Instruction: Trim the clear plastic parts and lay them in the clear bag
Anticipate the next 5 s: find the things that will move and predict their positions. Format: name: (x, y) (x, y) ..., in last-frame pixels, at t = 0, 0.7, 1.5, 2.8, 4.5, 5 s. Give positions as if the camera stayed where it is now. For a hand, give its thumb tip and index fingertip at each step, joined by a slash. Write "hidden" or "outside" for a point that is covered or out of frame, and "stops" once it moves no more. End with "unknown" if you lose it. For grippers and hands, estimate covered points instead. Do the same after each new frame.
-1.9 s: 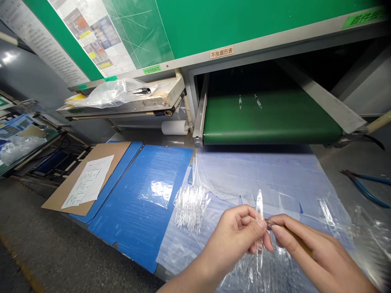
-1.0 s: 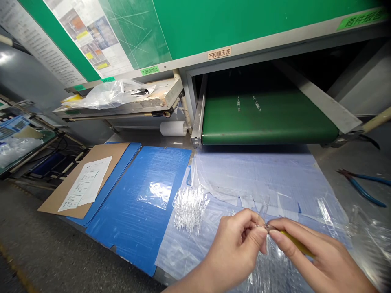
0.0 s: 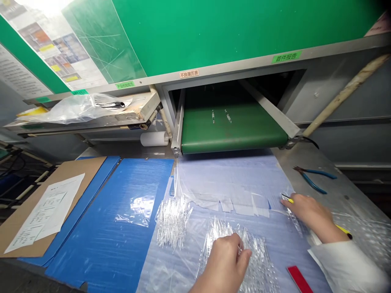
yellow and black utility knife: (318, 216) (292, 233) (256, 214) (264, 232) hidden (266, 248)
small bunch of clear plastic parts: (292, 213) (272, 228) hidden (230, 255) (221, 245) (223, 246)
left hand: (247, 252)/(245, 258) (203, 250)/(206, 252) (214, 218)/(213, 222) (245, 243)/(257, 251) (241, 238)/(242, 247) (242, 237)/(244, 254)
right hand: (283, 193)/(291, 207) (271, 206)/(275, 225) (243, 210)/(250, 220) (245, 207)/(244, 219) unknown

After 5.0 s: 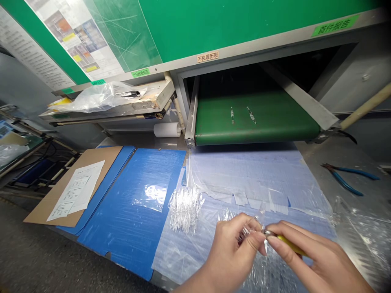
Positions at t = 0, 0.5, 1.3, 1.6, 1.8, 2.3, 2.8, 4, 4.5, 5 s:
yellow and black utility knife: (290, 244) (309, 231) (291, 229) (285, 229) (265, 223) (277, 237) (276, 236) hidden (275, 246) (289, 233)
small bunch of clear plastic parts: (255, 234) (247, 240) (179, 207) hidden hidden hidden hidden hidden hidden hidden
slender clear plastic part: hidden hidden hidden hidden hidden (255, 241) (252, 245) (247, 235) (248, 235) (245, 245)
left hand: (263, 230)/(265, 247) (261, 243)/(264, 250) (185, 204)/(183, 214) (203, 210)/(207, 214) (249, 240)/(253, 249) (247, 238)/(257, 247) (250, 240)/(258, 246) (253, 238)/(252, 242) (253, 239)/(254, 244) (251, 246)/(251, 254)
right hand: (266, 241)/(264, 248) (286, 225)/(288, 217) unknown

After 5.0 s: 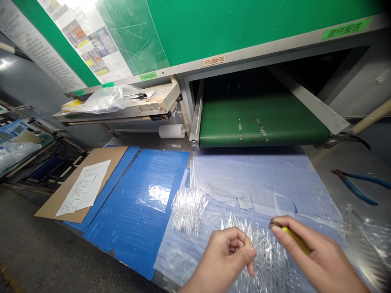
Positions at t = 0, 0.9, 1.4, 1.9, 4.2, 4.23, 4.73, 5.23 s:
yellow and black utility knife: (296, 238) (281, 234) (271, 186) (250, 163) (280, 237) (280, 237) (281, 237) (311, 218)
slender clear plastic part: (249, 248) (229, 230) (185, 203) (184, 201) hidden hidden hidden hidden
slender clear plastic part: (240, 129) (240, 129) (240, 129) (234, 135) (242, 225) (242, 225) (242, 226) (245, 236)
left hand: (256, 250)/(255, 258) (232, 228)/(230, 240) (186, 201)/(184, 209) (189, 201)/(191, 202) (257, 226)/(257, 233) (257, 227)/(257, 233) (255, 229)/(257, 237) (256, 239)/(257, 248)
right hand: (273, 231)/(275, 233) (265, 234)/(267, 245) (253, 167)/(253, 172) (235, 148)/(237, 156) (259, 235)/(259, 243) (259, 236)/(260, 245) (257, 236)/(256, 239) (293, 211)/(293, 210)

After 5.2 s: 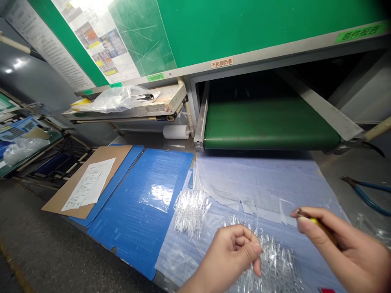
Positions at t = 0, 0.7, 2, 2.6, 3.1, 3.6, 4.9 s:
yellow and black utility knife: (321, 227) (300, 238) hidden (271, 156) (267, 188) (288, 245) (294, 247)
slender clear plastic part: (255, 243) (262, 245) hidden hidden hidden hidden hidden
slender clear plastic part: hidden hidden hidden hidden (243, 170) (245, 212) (260, 228)
left hand: (261, 245)/(262, 254) (270, 250)/(267, 258) (246, 244)/(244, 242) unknown
right hand: (301, 218)/(300, 218) (273, 227)/(265, 224) unknown

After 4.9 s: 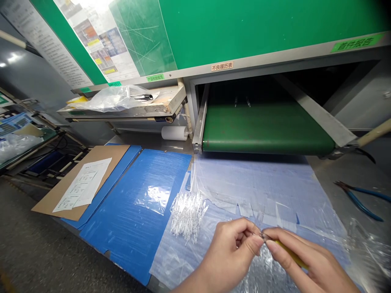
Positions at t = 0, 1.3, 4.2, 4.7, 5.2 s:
yellow and black utility knife: (290, 253) hidden hidden (365, 246) (370, 254)
slender clear plastic part: (257, 234) (261, 253) (249, 249) (224, 236) hidden
left hand: (263, 238)/(265, 247) (269, 257)/(269, 270) (250, 254)/(257, 261) (224, 234)/(229, 242) (223, 253)/(221, 236)
right hand: (266, 247)/(259, 244) (314, 221)/(306, 215) unknown

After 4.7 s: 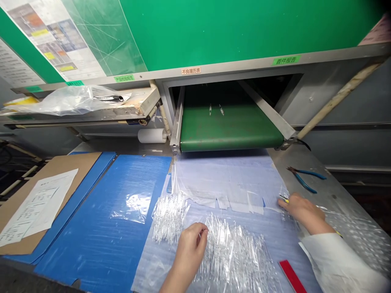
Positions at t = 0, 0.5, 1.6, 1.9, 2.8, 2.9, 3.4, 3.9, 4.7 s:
yellow and black utility knife: (309, 215) (312, 221) (289, 228) (267, 239) (273, 242) (274, 242) (273, 244) (262, 238) (260, 245)
small bunch of clear plastic parts: (286, 208) hidden (273, 219) (247, 231) (240, 228) (240, 228) (247, 243) (226, 231) (224, 237)
left hand: (205, 230)/(209, 237) (206, 248)/(203, 233) (223, 240)/(220, 225) (251, 235)/(247, 217) (231, 224)/(231, 217) (230, 224)/(229, 214) (237, 231)/(237, 235) (241, 232)/(241, 230) (237, 234)/(235, 239)
right hand: (276, 196)/(288, 201) (279, 200)/(283, 204) (267, 200)/(270, 209) (237, 220)/(243, 224) (249, 216)/(245, 226) (251, 217)/(248, 228) (251, 216)/(252, 233) (250, 219)/(246, 234) (240, 242)/(246, 256)

